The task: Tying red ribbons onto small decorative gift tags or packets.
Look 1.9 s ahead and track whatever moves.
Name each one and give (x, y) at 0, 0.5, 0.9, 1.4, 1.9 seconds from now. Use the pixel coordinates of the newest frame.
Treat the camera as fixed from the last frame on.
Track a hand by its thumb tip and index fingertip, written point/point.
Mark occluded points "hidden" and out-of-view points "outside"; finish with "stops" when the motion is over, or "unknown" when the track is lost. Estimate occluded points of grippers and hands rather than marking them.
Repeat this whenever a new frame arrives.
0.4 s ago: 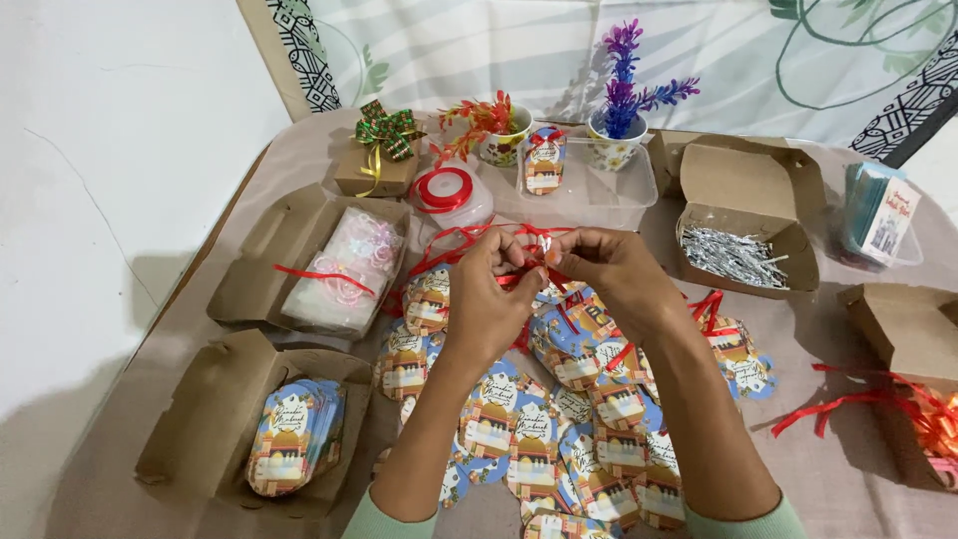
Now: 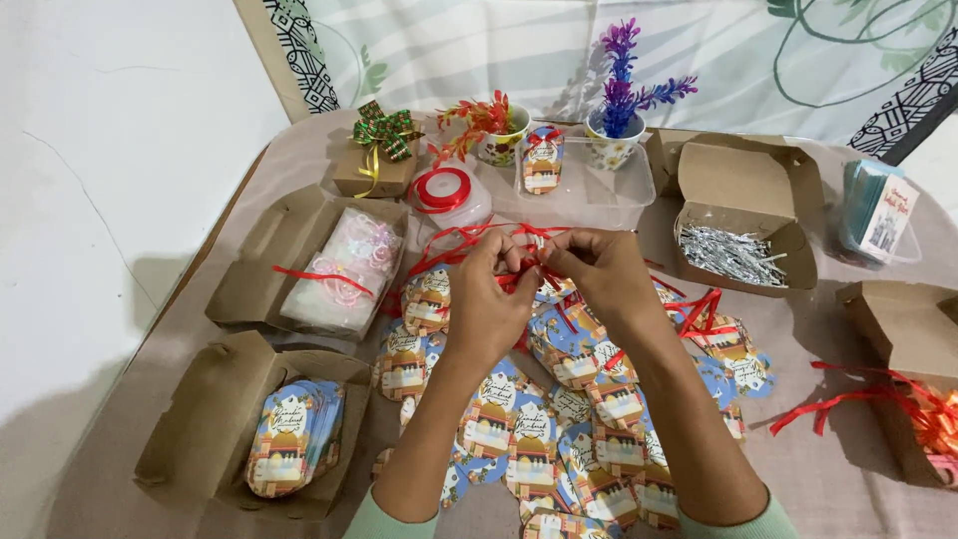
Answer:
silver twist tie: (540, 243) (557, 230) (569, 230) stops
gift tag with red ribbon: (536, 266) (552, 272) (558, 271) (555, 271) (549, 269)
left hand: (531, 269)/(517, 270) (552, 253)/(521, 226) (543, 307)/(550, 291) (537, 308)/(540, 299) (525, 268)/(526, 267)
right hand: (538, 251)/(532, 254) (557, 241)/(552, 243) (570, 241)/(568, 243) stops

